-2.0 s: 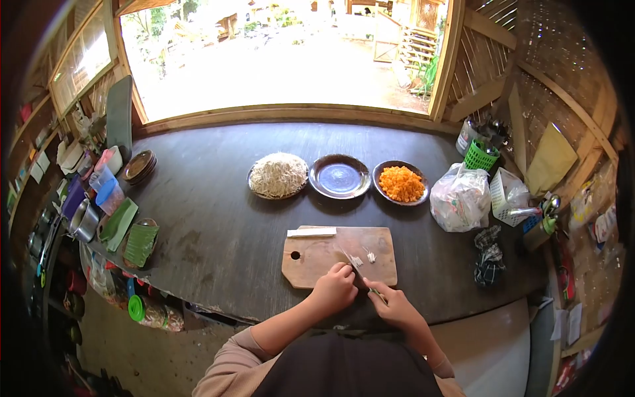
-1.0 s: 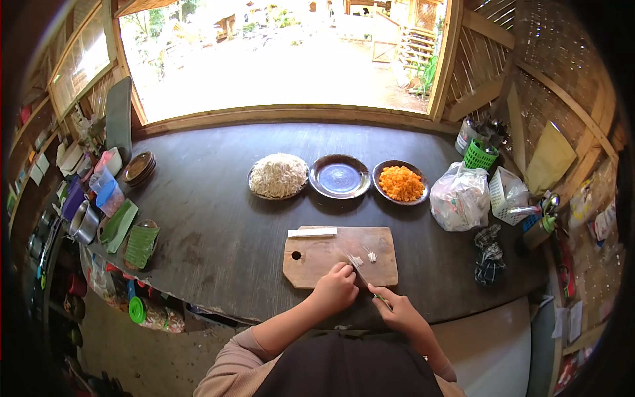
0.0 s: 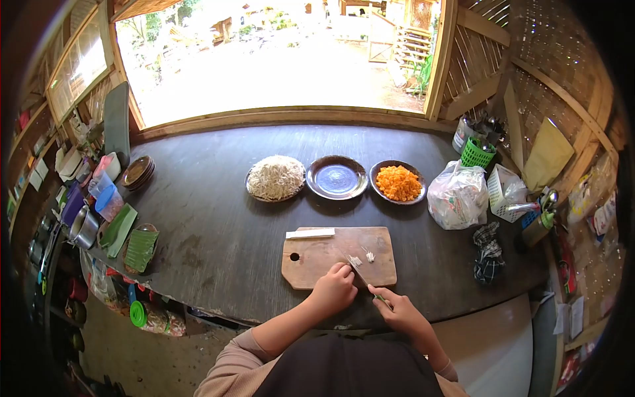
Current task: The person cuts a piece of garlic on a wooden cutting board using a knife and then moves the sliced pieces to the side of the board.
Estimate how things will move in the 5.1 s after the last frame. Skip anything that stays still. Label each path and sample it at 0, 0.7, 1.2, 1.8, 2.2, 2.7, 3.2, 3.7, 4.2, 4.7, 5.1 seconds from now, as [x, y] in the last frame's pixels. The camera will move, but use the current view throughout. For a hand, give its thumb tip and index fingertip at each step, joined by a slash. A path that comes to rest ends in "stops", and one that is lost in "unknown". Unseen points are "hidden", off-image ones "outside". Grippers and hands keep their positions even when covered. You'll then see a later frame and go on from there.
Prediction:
green-handled knife: [368, 285] [368, 285] [355, 270] [365, 283] [362, 280] [362, 279] [366, 285] [355, 270] [367, 286] [359, 276] [366, 284]
right hand: [376, 300]/[370, 285] [375, 298]/[369, 285] [364, 286]/[358, 271] [371, 298]/[366, 283] [367, 291]/[363, 276] [368, 292]/[363, 276] [371, 296]/[367, 281] [364, 286]/[359, 273] [373, 299]/[369, 285] [367, 290]/[362, 277] [373, 296]/[368, 282]

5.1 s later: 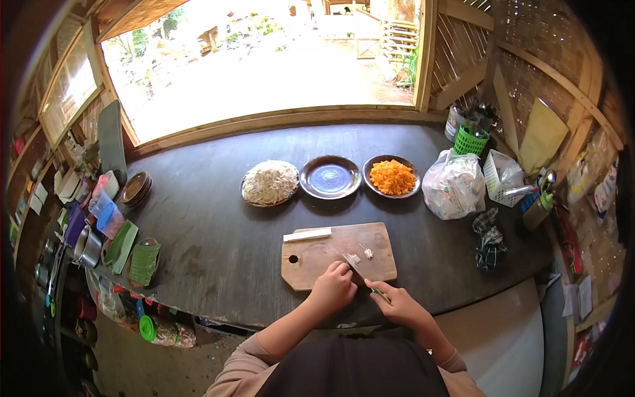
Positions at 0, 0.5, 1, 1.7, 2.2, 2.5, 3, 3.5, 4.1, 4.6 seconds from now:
green-handled knife: [365, 281] [362, 275] [363, 279] [366, 281] [359, 274] [367, 282] [353, 269] [366, 282] stops
right hand: [373, 292]/[367, 279] [368, 288]/[363, 275] [370, 291]/[364, 277] [374, 293]/[369, 280] [367, 286]/[361, 272] [375, 295]/[369, 280] [363, 282]/[357, 272] [374, 296]/[368, 283] [367, 288]/[362, 274] [372, 293]/[366, 279]

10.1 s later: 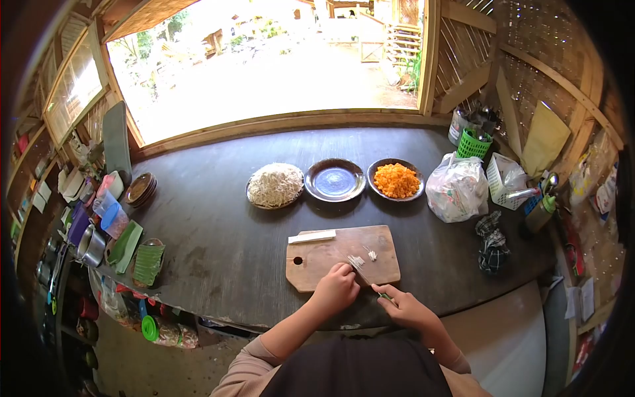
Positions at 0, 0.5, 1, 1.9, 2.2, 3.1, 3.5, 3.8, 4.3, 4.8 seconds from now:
green-handled knife: [371, 286] [360, 274] [369, 283] [366, 282] [354, 269] [360, 276] [367, 281] [355, 270] [369, 283] [357, 272]
right hand: [380, 298]/[375, 286] [367, 286]/[362, 274] [378, 296]/[373, 286] [373, 295]/[369, 282] [365, 282]/[359, 271] [368, 286]/[362, 272] [375, 293]/[369, 281] [366, 283]/[359, 271] [378, 296]/[373, 282] [367, 289]/[361, 268]

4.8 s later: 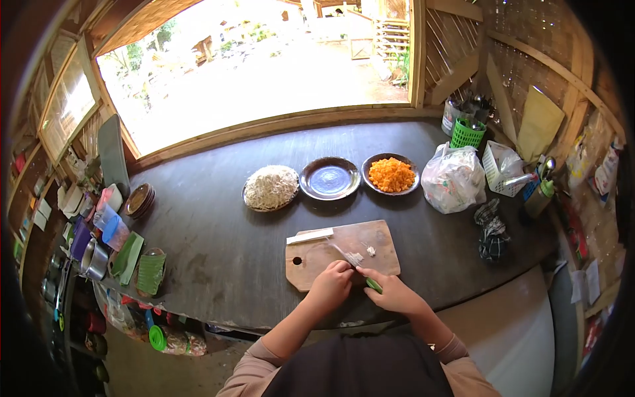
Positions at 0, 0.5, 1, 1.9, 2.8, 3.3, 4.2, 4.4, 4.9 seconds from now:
green-handled knife: [355, 268] [367, 269] [366, 264] [369, 272] [370, 272] [368, 271] [365, 266] [363, 264] [368, 270]
pile of garlic slices: [355, 257] [363, 252] stops
right hand: [367, 285]/[360, 265] [380, 287]/[373, 268] [380, 288]/[377, 269] [378, 287]/[375, 275] [378, 287]/[375, 273] [376, 286]/[373, 273] [372, 280]/[369, 266] [371, 277]/[368, 264] [376, 284]/[373, 271]

